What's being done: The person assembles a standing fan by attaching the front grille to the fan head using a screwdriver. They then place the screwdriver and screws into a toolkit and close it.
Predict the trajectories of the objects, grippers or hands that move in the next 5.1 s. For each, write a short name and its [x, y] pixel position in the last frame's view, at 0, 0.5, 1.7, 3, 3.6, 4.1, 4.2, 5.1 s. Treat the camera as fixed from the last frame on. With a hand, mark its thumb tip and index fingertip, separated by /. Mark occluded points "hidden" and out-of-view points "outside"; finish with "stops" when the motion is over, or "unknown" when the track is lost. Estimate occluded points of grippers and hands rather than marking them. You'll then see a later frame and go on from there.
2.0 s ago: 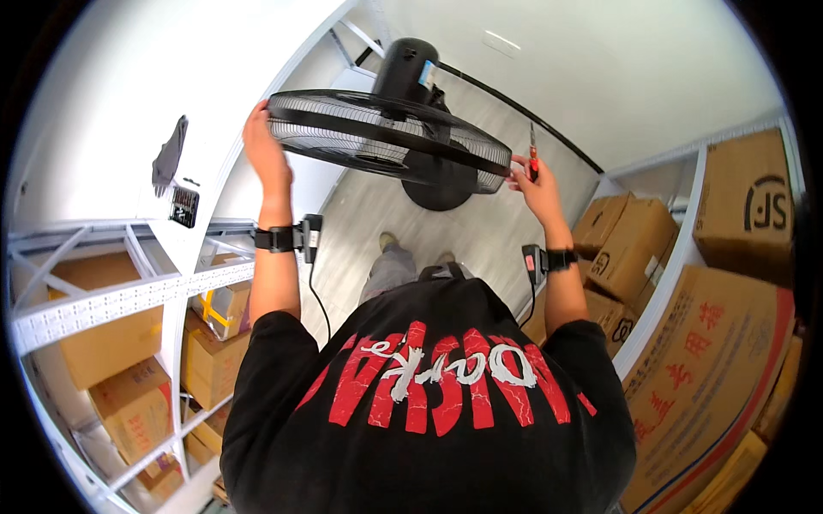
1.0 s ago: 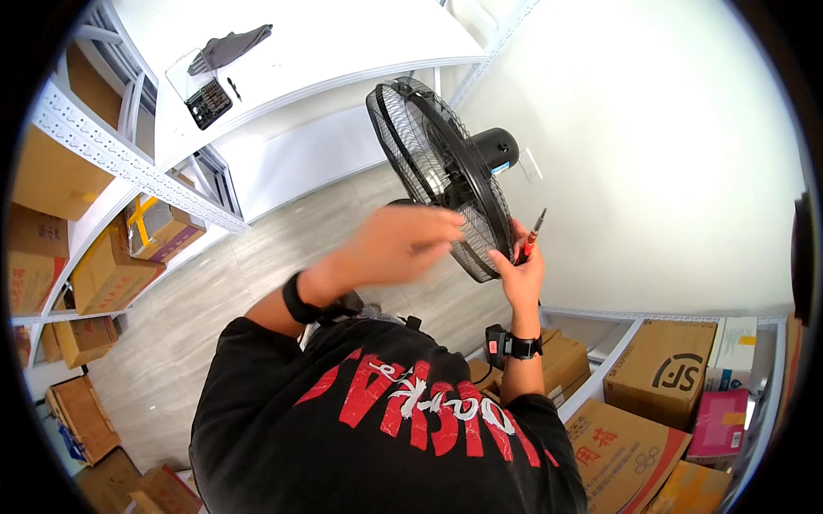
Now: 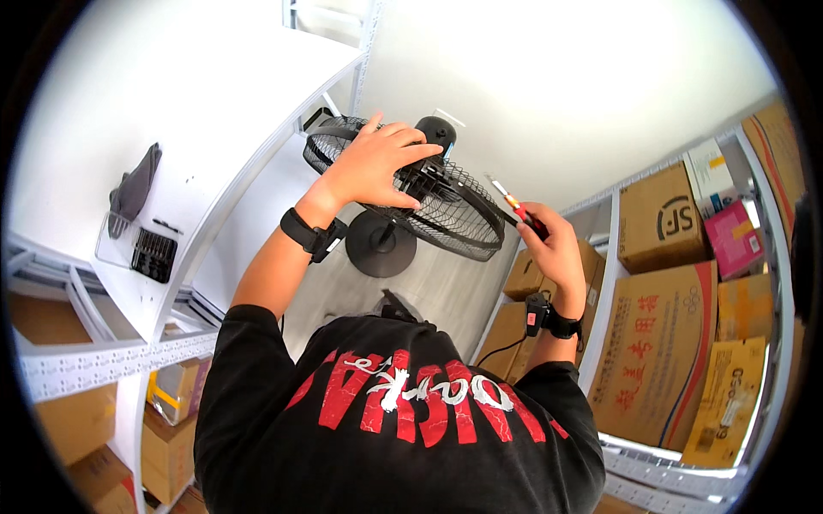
black standing fan with wire grille: [414, 188] [402, 183] stops
red and black screwdriver: [519, 209] [477, 198] [472, 192] [473, 188] [473, 192] [471, 193] [467, 191] [469, 179]
left hand: [412, 201]/[440, 149] [401, 197]/[422, 138] [402, 201]/[420, 142] [400, 201]/[421, 142] [400, 200]/[423, 142] [400, 200]/[424, 144] [397, 198]/[421, 142] [396, 192]/[421, 135]
right hand: [519, 227]/[521, 212] [489, 211]/[487, 194] [482, 204]/[485, 191] [477, 198]/[486, 194] [482, 203]/[488, 199] [477, 204]/[481, 197] [476, 205]/[480, 198] [482, 188]/[486, 181]

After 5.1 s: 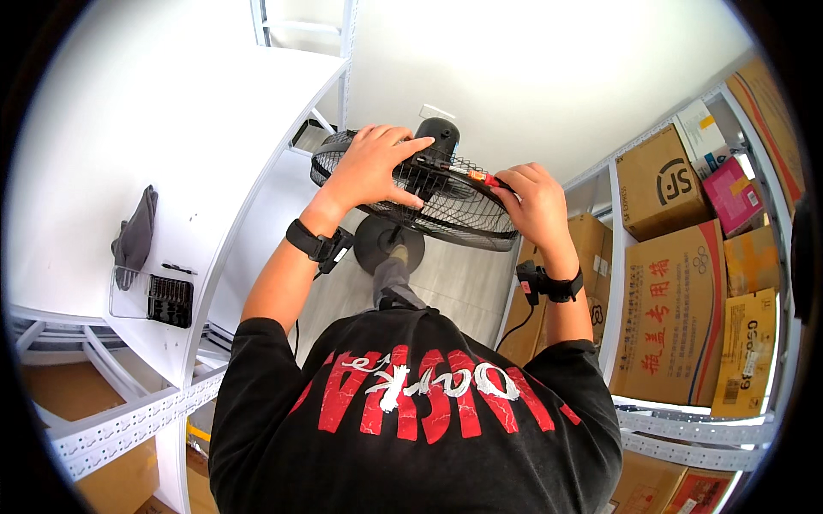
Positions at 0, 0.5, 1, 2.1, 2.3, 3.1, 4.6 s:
red and black screwdriver: [485, 179] [490, 181] [490, 180] [496, 178] [496, 180] [494, 175] [540, 205]
right hand: [499, 186]/[501, 178] [500, 187]/[506, 182] [497, 188]/[502, 185] [503, 187]/[509, 182] [499, 187]/[506, 184] [499, 182]/[506, 179] [515, 203]/[529, 181]

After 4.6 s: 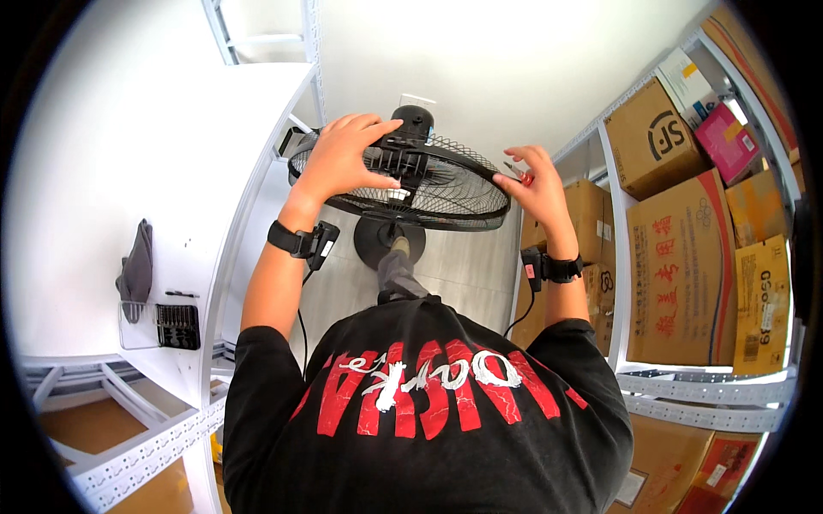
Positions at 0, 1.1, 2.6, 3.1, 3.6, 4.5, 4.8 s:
black standing fan with wire grille: [401, 177] [414, 178] [407, 181] [408, 180] [408, 180] [417, 173] [423, 171]
red and black screwdriver: [523, 176] [503, 183] [489, 188] [494, 185] [484, 183] [507, 197] [500, 199]
left hand: [394, 183]/[399, 123] [387, 187]/[395, 123] [420, 164]/[416, 138] [428, 165]/[423, 134] [440, 182]/[427, 146] [430, 189]/[444, 126] [420, 185]/[442, 124]
right hand: [496, 177]/[509, 153] [474, 196]/[489, 187] [473, 191]/[482, 179] [469, 187]/[486, 182] [460, 189]/[479, 181] [474, 204]/[495, 167] [464, 204]/[489, 174]

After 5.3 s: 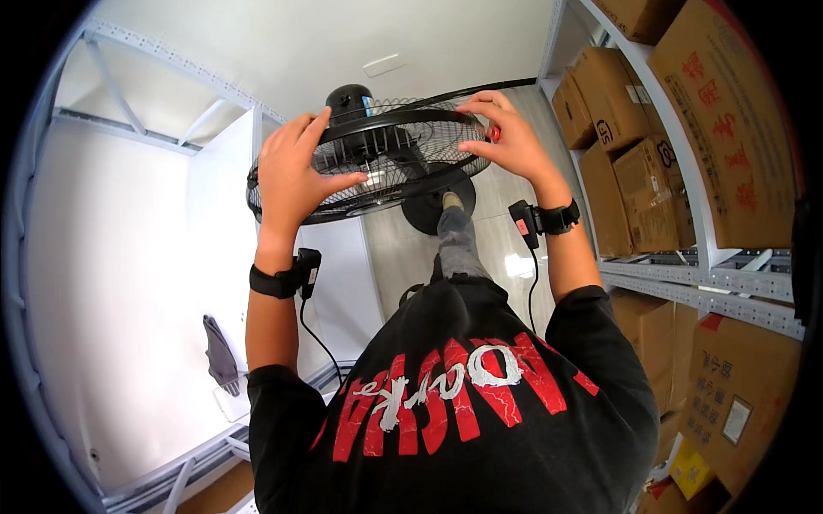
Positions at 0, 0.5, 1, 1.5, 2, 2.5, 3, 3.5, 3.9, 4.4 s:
black standing fan with wire grille: [370, 157] [374, 156] [373, 156] [373, 155] [366, 159] [356, 167] [348, 170] stops
red and black screwdriver: [492, 132] [483, 131] [491, 135] [481, 136] [471, 143] [486, 136] [434, 150] [462, 134] [450, 150] [421, 159]
left hand: [356, 174]/[327, 111] [351, 177]/[322, 115] [340, 176]/[309, 115] [315, 193]/[280, 136] [319, 210]/[286, 156] [300, 226]/[261, 193] [301, 233]/[257, 201] [327, 204]/[296, 163] [346, 209]/[315, 163] [338, 219]/[301, 181]
right hand: [459, 148]/[459, 109] [452, 160]/[464, 123] [457, 158]/[469, 119] [447, 156]/[456, 106] [434, 162]/[442, 114] [454, 161]/[454, 95] [410, 174]/[398, 117] [441, 165]/[433, 101] [420, 174]/[416, 122] [399, 183]/[390, 135]

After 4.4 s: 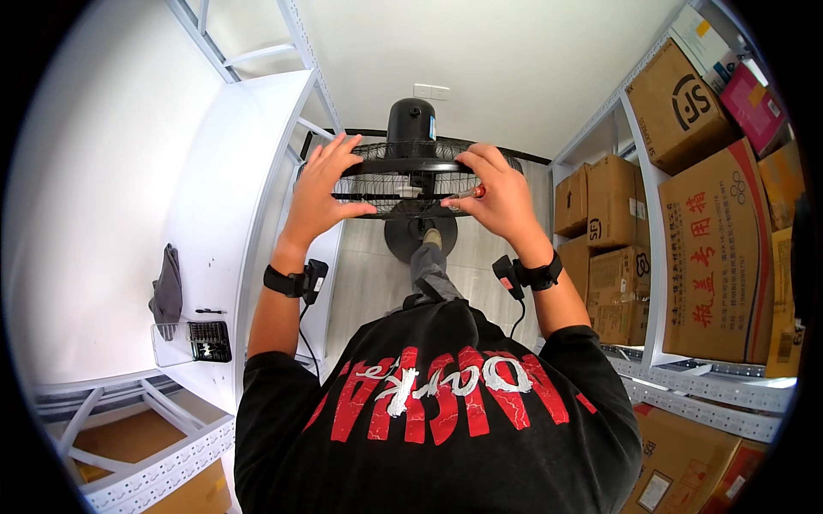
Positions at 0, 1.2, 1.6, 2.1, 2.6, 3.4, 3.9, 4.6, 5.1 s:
red and black screwdriver: [476, 191] [509, 187] [531, 197] [488, 191] [474, 192] [485, 190] [466, 187] [497, 186] [470, 181]
left hand: [376, 208]/[359, 158] [351, 183]/[338, 173] [325, 169]/[323, 168] [375, 208]/[364, 151] [383, 199]/[367, 151] [385, 206]/[370, 144] [380, 202]/[366, 152] [369, 198]/[354, 139] [380, 196]/[367, 151]
right hand: [446, 202]/[460, 160] [484, 181]/[488, 166] [498, 203]/[519, 158] [455, 203]/[470, 153] [448, 198]/[456, 152] [451, 195]/[474, 149] [434, 198]/[455, 155] [459, 192]/[483, 145] [438, 194]/[455, 148]

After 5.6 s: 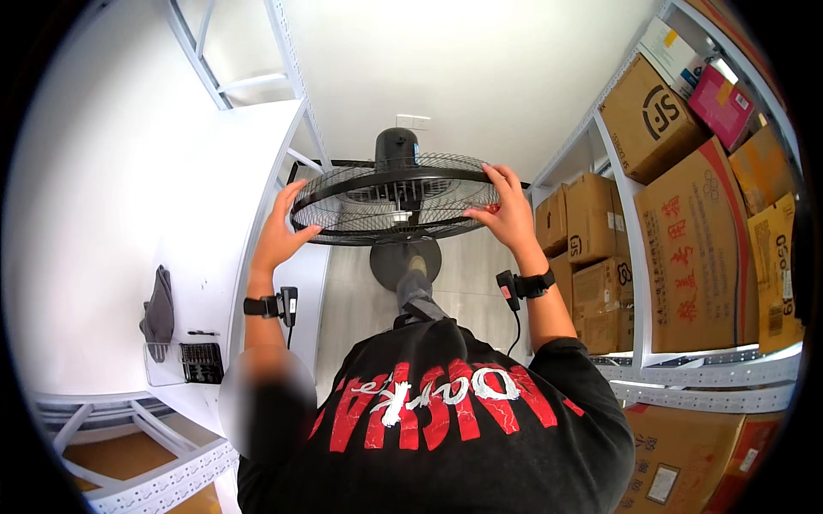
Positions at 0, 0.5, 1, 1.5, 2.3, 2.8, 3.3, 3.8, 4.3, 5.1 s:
black standing fan with wire grille: [399, 199] [400, 197] [398, 200] [390, 210] [383, 215] [379, 217] [377, 217] [378, 219] [378, 215] [384, 214]
red and black screwdriver: [490, 208] [447, 207] [490, 213] [472, 200] [434, 196] [439, 193] stops
left hand: [317, 228]/[304, 186] [371, 220]/[354, 177] [329, 229]/[309, 177] [378, 227]/[369, 169] [381, 227]/[373, 170] [384, 226]/[378, 167] [382, 228]/[376, 170] [381, 228]/[378, 171] [377, 228]/[371, 171] [385, 226]/[376, 170]
right hand: [466, 212]/[485, 167] [427, 217]/[441, 173] [469, 218]/[485, 173] [468, 217]/[461, 187] [448, 199]/[435, 187] [453, 199]/[446, 185] [455, 191]/[448, 181] [458, 199]/[455, 187] [445, 202]/[445, 191] [450, 195]/[448, 185]

